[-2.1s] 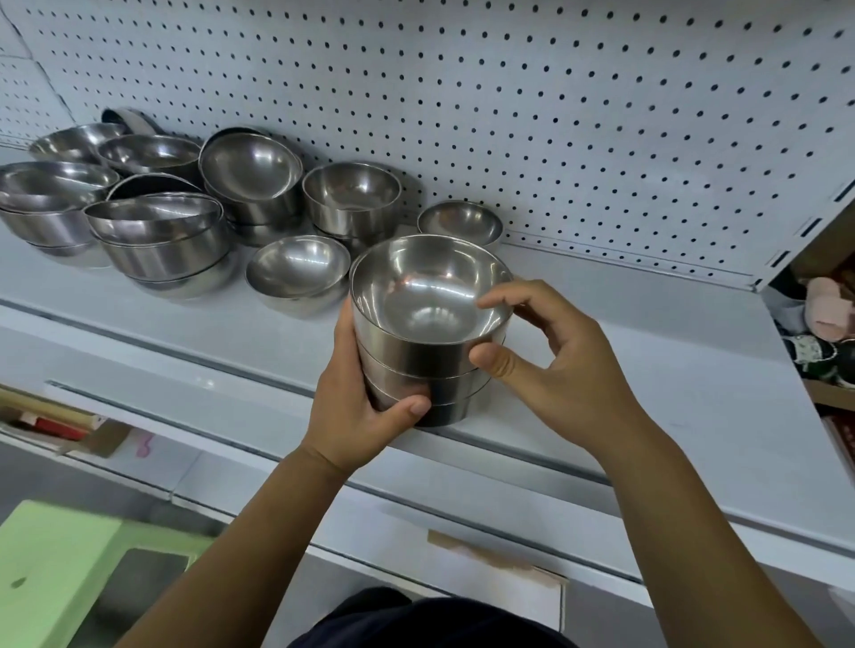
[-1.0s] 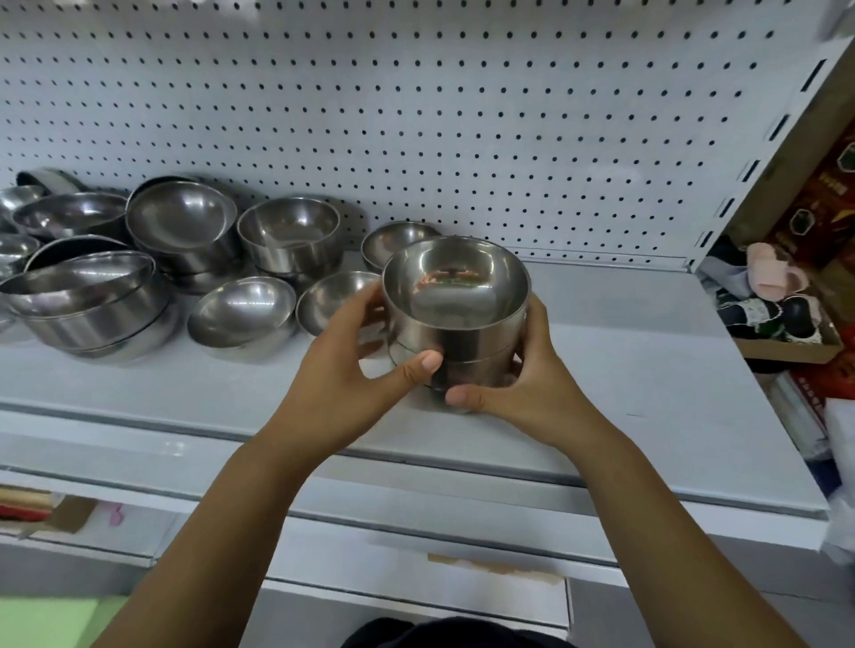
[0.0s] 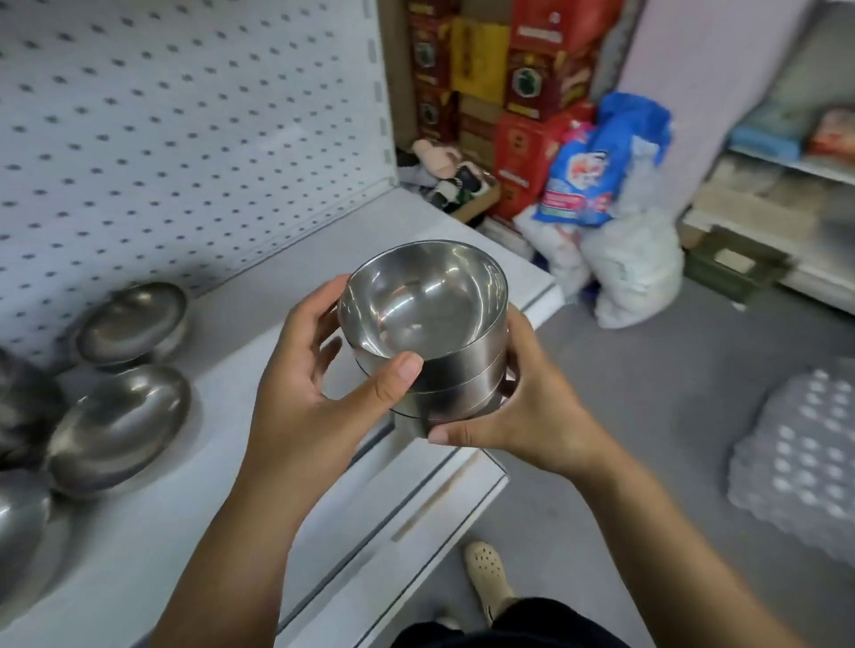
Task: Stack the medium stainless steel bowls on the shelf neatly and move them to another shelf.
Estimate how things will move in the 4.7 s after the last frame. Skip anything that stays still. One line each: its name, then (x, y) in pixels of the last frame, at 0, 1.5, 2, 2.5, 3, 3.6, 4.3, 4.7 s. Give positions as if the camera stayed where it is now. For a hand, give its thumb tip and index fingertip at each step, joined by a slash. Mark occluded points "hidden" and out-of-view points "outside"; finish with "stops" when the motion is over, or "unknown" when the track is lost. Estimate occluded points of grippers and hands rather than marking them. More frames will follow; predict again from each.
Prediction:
stack of medium steel bowls: (427, 331) outside outside outside outside outside outside outside
left hand: (414, 371)/(364, 282) outside outside outside outside outside outside outside
right hand: (433, 439)/(475, 293) outside outside outside outside outside outside outside

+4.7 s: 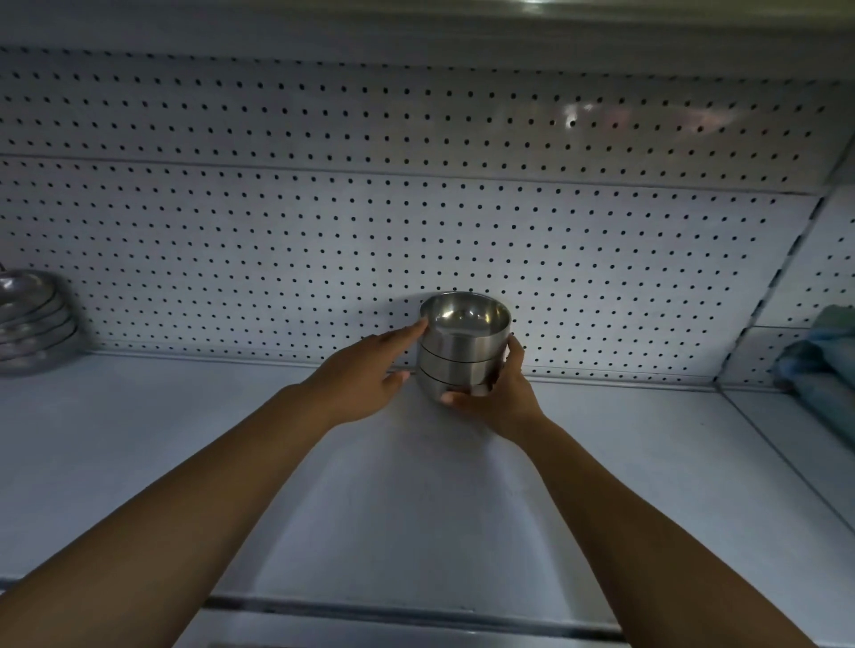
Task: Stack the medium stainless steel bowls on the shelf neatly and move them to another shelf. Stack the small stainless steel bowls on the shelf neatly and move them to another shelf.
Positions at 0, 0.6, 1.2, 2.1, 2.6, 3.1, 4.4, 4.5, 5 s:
left hand: (408, 371)/(423, 315) (335, 463)/(328, 401) unknown
right hand: (441, 400)/(505, 335) (431, 473)/(464, 411) outside unknown

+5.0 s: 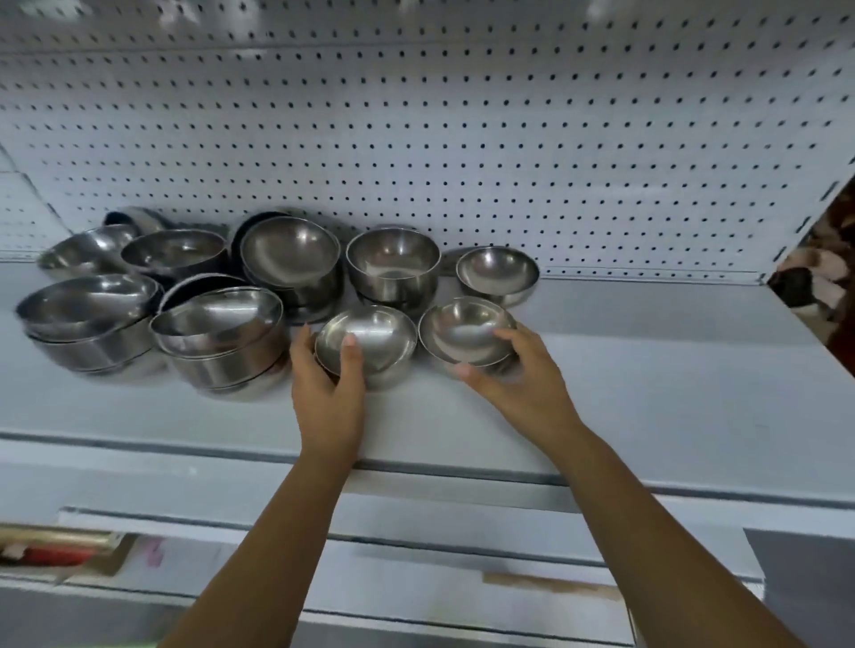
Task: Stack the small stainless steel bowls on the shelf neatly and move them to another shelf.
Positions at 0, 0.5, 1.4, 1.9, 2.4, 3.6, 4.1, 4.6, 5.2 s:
small shallow steel bowl: (366, 342) (389, 356) (390, 388) (388, 387) (387, 388) (408, 391) (409, 388) (402, 393) (404, 395)
small shallow steel bowl: (466, 333) (469, 311) (389, 342) (387, 342) (390, 343) (408, 373) (409, 373) (403, 378) (405, 381)
small shallow steel bowl: (497, 273) (497, 273) (497, 273) (499, 274) (511, 270) (407, 331) (411, 330) (406, 335) (412, 348)
small shallow steel bowl: (216, 319) (216, 319) (216, 319) (216, 319) (216, 319) (216, 319) (216, 319) (228, 315) (354, 298)
left hand: (346, 337)/(307, 325) (315, 344)/(350, 349) (348, 337)/(333, 317) (416, 384)/(333, 316) (415, 388)/(339, 313) (397, 374)/(361, 316) (340, 358)/(330, 325) (247, 333)/(228, 340) (362, 336)/(354, 327)
right hand: (457, 373)/(483, 331) (467, 340)/(487, 333) (421, 350)/(448, 307) (473, 306)/(501, 278) (503, 297)/(514, 287) (415, 379)/(454, 307) (404, 402)/(445, 310) (403, 412)/(435, 315) (403, 412)/(430, 322)

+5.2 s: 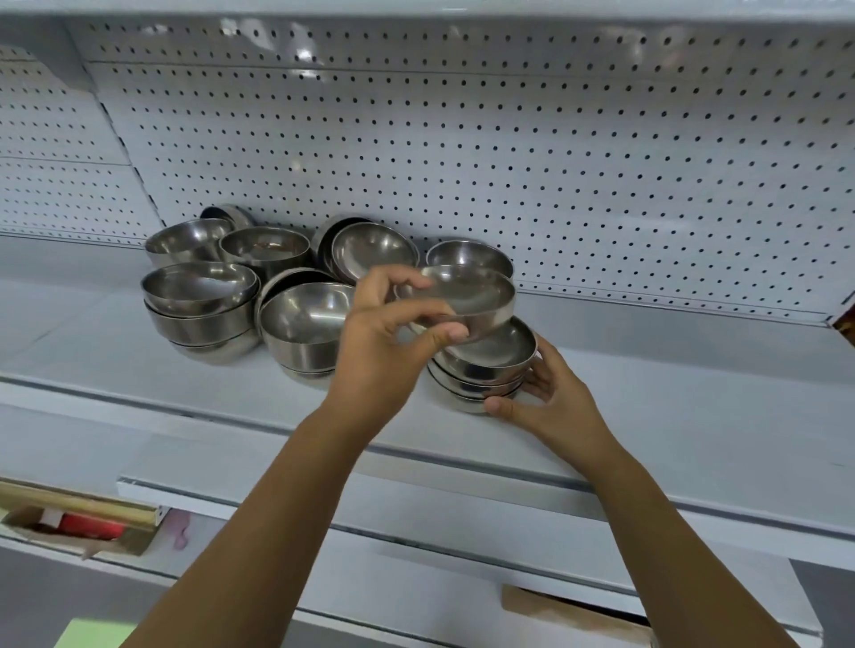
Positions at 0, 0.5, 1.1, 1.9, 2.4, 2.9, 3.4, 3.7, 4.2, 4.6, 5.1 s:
small shallow steel bowl: (486, 354) (482, 373) (481, 371) (485, 358) (487, 360) stops
small shallow steel bowl: (456, 299) (485, 327) (484, 326) (489, 320) (489, 320) (488, 337) (487, 348) stops
small shallow steel bowl: (374, 250) (374, 250) (374, 250) (375, 253) (400, 216) (496, 273) (496, 300) stops
left hand: (463, 334)/(459, 325) (474, 357)/(478, 341) (433, 286)/(416, 263) (361, 258)/(343, 244) (370, 233)/(368, 197) (459, 284)/(462, 244) (480, 300)/(462, 272) (492, 356)/(460, 279) (488, 346)/(458, 287) (492, 337)/(456, 280) (487, 340)/(453, 276)
right hand: (483, 412)/(510, 330) (481, 408)/(510, 337) (483, 408)/(511, 339) (487, 402)/(517, 338) (487, 402)/(518, 334) (486, 401)/(519, 335) (486, 400)/(518, 334) (508, 372)/(536, 316) (528, 347)/(549, 306) (526, 345)/(532, 311) (478, 398)/(519, 327)

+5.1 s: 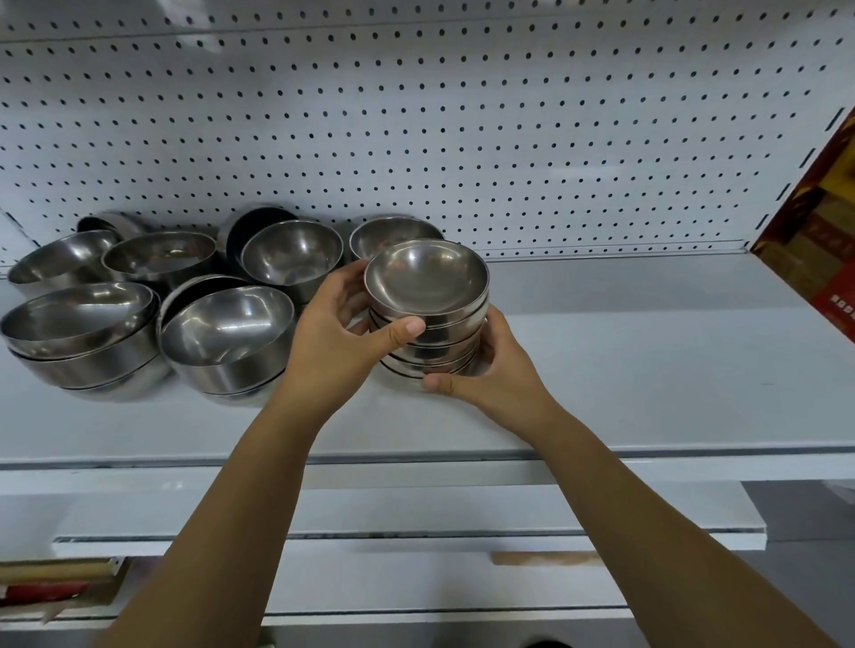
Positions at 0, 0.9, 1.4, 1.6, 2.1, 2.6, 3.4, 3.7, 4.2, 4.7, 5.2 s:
small shallow steel bowl: (426, 375) (689, 418) outside outside hidden hidden hidden hidden outside outside outside
small shallow steel bowl: (427, 365) (710, 406) outside outside hidden hidden hidden hidden hidden outside outside
small shallow steel bowl: (429, 351) (738, 388) outside hidden hidden hidden hidden hidden hidden outside outside
small shallow steel bowl: (430, 333) (762, 365) outside hidden hidden hidden hidden hidden hidden outside outside
small shallow steel bowl: (426, 281) (776, 297) outside hidden hidden hidden hidden hidden hidden outside outside
left hand: (420, 327)/(376, 261) (771, 360)/(701, 262) outside outside unknown
right hand: (425, 386)/(458, 303) (720, 428)/(764, 334) outside outside unknown

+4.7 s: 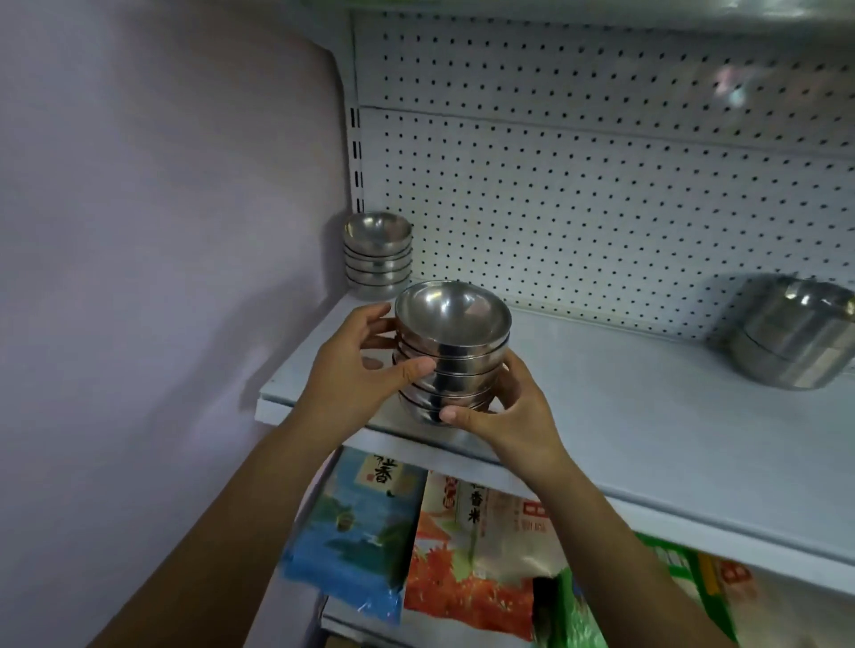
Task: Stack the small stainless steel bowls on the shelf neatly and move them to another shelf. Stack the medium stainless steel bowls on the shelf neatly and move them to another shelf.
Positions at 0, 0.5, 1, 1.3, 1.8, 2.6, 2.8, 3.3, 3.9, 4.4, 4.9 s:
small shallow steel bowl: (442, 413) (449, 346) (444, 310) (446, 297) (449, 298) (443, 305) (443, 305) (443, 305) hidden hidden hidden
small shallow steel bowl: (446, 398) (452, 335) (447, 299) (447, 287) (451, 287) (444, 295) (444, 295) (444, 295) hidden hidden hidden
small shallow steel bowl: (450, 382) (455, 323) (450, 287) (450, 276) (453, 276) (447, 284) (447, 284) (447, 284) hidden hidden hidden
small shallow steel bowl: (453, 363) (455, 310) (451, 275) (451, 263) (454, 265) (449, 271) (449, 271) (449, 271) hidden hidden hidden
small shallow steel bowl: (453, 318) (448, 282) (449, 255) (451, 244) (453, 245) (451, 248) (451, 248) (451, 248) hidden hidden hidden
left hand: (431, 363)/(394, 303) (425, 322)/(411, 296) (396, 348)/(365, 346) (390, 346)/(364, 349) (383, 346)/(364, 341) (408, 391)/(396, 366) (411, 462)/(398, 421) outside unknown
right hand: (442, 417)/(473, 353) (443, 359)/(466, 304) (438, 320)/(463, 285) (434, 305)/(465, 273) (434, 303)/(472, 270) (500, 425)/(522, 394) (495, 490)/(511, 442) outside/(447, 597) outside unknown

